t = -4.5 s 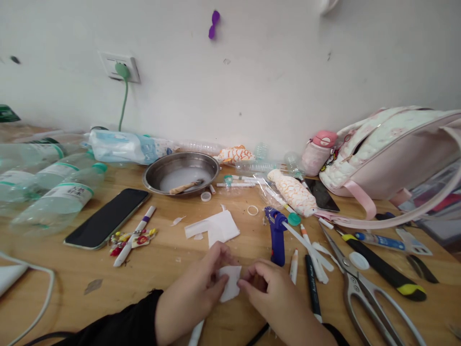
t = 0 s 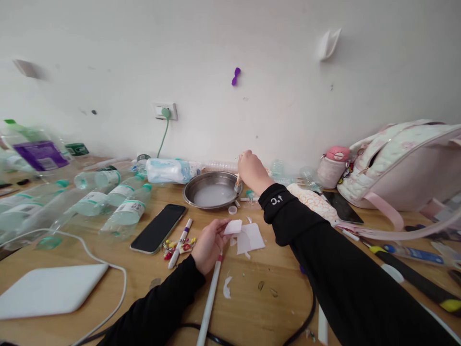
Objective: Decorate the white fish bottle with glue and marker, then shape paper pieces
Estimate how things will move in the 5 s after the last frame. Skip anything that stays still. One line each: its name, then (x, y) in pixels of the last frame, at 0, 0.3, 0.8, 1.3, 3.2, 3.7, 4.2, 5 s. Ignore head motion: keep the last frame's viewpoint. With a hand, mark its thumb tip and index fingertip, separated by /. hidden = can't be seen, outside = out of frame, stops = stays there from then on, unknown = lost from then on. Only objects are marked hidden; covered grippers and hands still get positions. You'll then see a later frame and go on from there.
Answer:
small white tissue paper square: (233, 227) (235, 230) (237, 232) (226, 221) (224, 220) (233, 228) (257, 258) (272, 291)
wooden-handled paintbrush: (238, 180) (241, 180) (245, 170) (228, 183) hidden (256, 182) (312, 214) (303, 260)
left hand: (223, 221)/(230, 220) (224, 222)/(233, 222) (228, 223)/(236, 223) (218, 216)/(224, 213) (216, 219)/(219, 211) (228, 224)/(232, 217) (255, 260)/(257, 240) (270, 282)/(269, 263)
right hand: (235, 162)/(239, 159) (240, 161)/(244, 157) (243, 152)/(245, 151) (227, 171)/(223, 174) unknown

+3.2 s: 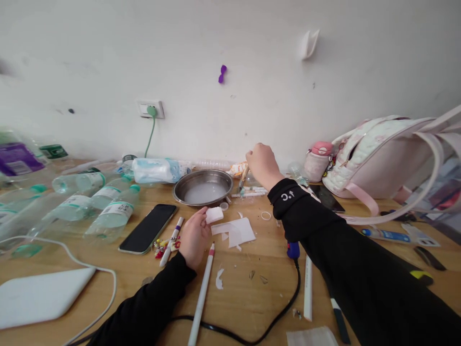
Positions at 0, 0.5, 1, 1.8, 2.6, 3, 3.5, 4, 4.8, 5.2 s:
small white tissue paper square: (214, 214) (223, 222) (247, 247) (261, 276) (257, 271) (256, 266) (255, 261) (249, 253) (251, 248) (251, 248)
wooden-handled paintbrush: hidden (245, 177) (295, 202) (289, 246) (291, 247) (312, 246) (235, 199) (213, 197) stops
left hand: (207, 214)/(209, 206) (218, 218)/(222, 211) (245, 249)/(246, 231) (259, 268)/(258, 251) (257, 265)/(257, 248) (254, 264)/(254, 247) (253, 260)/(253, 246) (247, 253)/(247, 239) (250, 245)/(247, 236) (250, 244)/(247, 236)

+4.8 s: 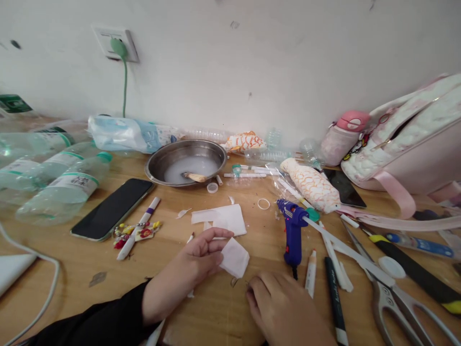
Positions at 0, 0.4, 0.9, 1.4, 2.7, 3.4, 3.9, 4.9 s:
small white tissue paper square: (235, 258) (233, 259) (237, 275) (238, 281) (238, 273) (242, 277) (243, 286) (247, 290)
small clear plastic cutout with dark outline: hidden hidden (243, 275) (242, 276) (238, 264) (240, 269) (240, 277) (243, 283)
left hand: (232, 255)/(232, 237) (232, 256)/(231, 237) (237, 272)/(239, 251) (237, 278)/(239, 255) (236, 259)/(232, 248) (238, 258)/(233, 254) (246, 272)/(239, 272) (248, 278)/(237, 291)
right hand: (261, 286)/(254, 299) (269, 277)/(259, 286) (258, 278)/(250, 286) (256, 274)/(255, 284) (241, 280)/(244, 284) (252, 268)/(250, 274) (250, 274)/(251, 280) (252, 276)/(254, 280)

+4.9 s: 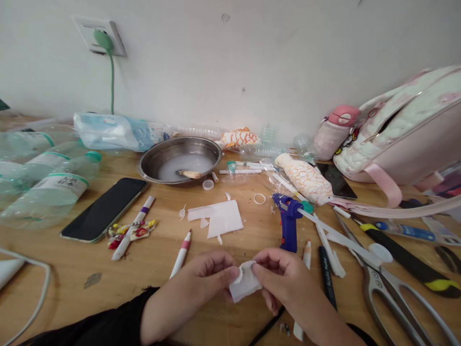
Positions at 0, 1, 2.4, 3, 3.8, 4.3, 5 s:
small white tissue paper square: (245, 281) (244, 270) (247, 264) (247, 263) (245, 264) (242, 268) (240, 262)
left hand: (245, 269)/(235, 282) (242, 266)/(232, 274) (243, 270)/(236, 282) (237, 268)/(237, 273) (239, 271)/(236, 284) (239, 272)/(238, 283) (234, 256)/(230, 267)
right hand: (250, 267)/(252, 271) (236, 276)/(238, 274) (241, 263)/(242, 264) (244, 258)/(245, 266) (254, 271)/(246, 261) (247, 273)/(241, 277) (255, 273)/(248, 274)

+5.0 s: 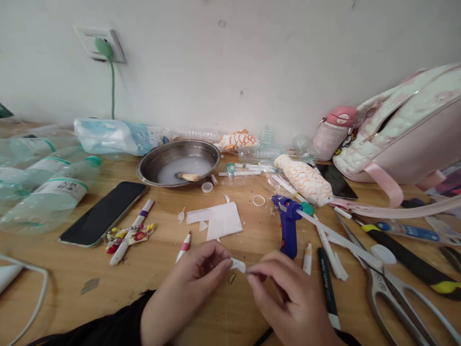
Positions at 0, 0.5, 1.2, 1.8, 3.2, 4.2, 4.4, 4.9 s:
small white tissue paper square: (238, 265) (237, 267) (236, 280) (235, 282) (235, 276) (239, 274) (237, 276) (240, 272)
left hand: (233, 260)/(228, 271) (238, 265)/(234, 275) (242, 275)/(234, 284) (241, 267)/(242, 303) (241, 276)/(234, 287) (241, 272)/(230, 285) (241, 273)/(231, 287) (242, 272)/(238, 286)
right hand: (253, 276)/(246, 277) (245, 271)/(236, 281) (243, 274)/(242, 284) (244, 276)/(243, 282) (242, 279)/(243, 283) (242, 282)/(237, 268) (244, 282)/(234, 277) (247, 278)/(240, 270)

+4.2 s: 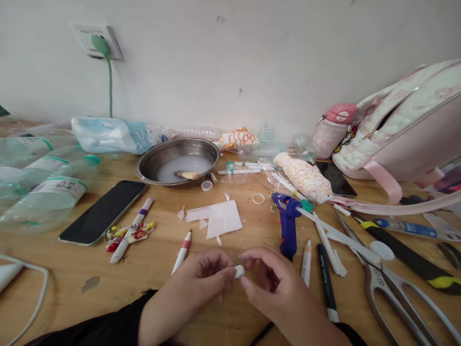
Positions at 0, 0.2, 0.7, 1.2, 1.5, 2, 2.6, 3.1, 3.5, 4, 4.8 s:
small white tissue paper square: (239, 271) (237, 273) (240, 268) (242, 270) (241, 273) (244, 315) (239, 272) (240, 284) (241, 290) (239, 269) (238, 272)
left hand: (241, 268)/(230, 282) (241, 270)/(231, 284) (242, 269)/(238, 282) (239, 269)/(238, 282) (238, 275)/(239, 285) (242, 305)/(248, 311) (238, 270)/(233, 273) (239, 281)/(240, 286) (239, 287)/(235, 298) (240, 267)/(235, 276) (237, 265)/(231, 276)
right hand: (242, 279)/(237, 265) (244, 278)/(234, 273) (247, 275)/(240, 267) (242, 274)/(243, 278) (242, 276)/(245, 280) (246, 317)/(243, 315) (239, 275)/(242, 278) (244, 282)/(246, 290) (242, 288)/(241, 301) (240, 273)/(244, 280) (237, 277)/(240, 278)

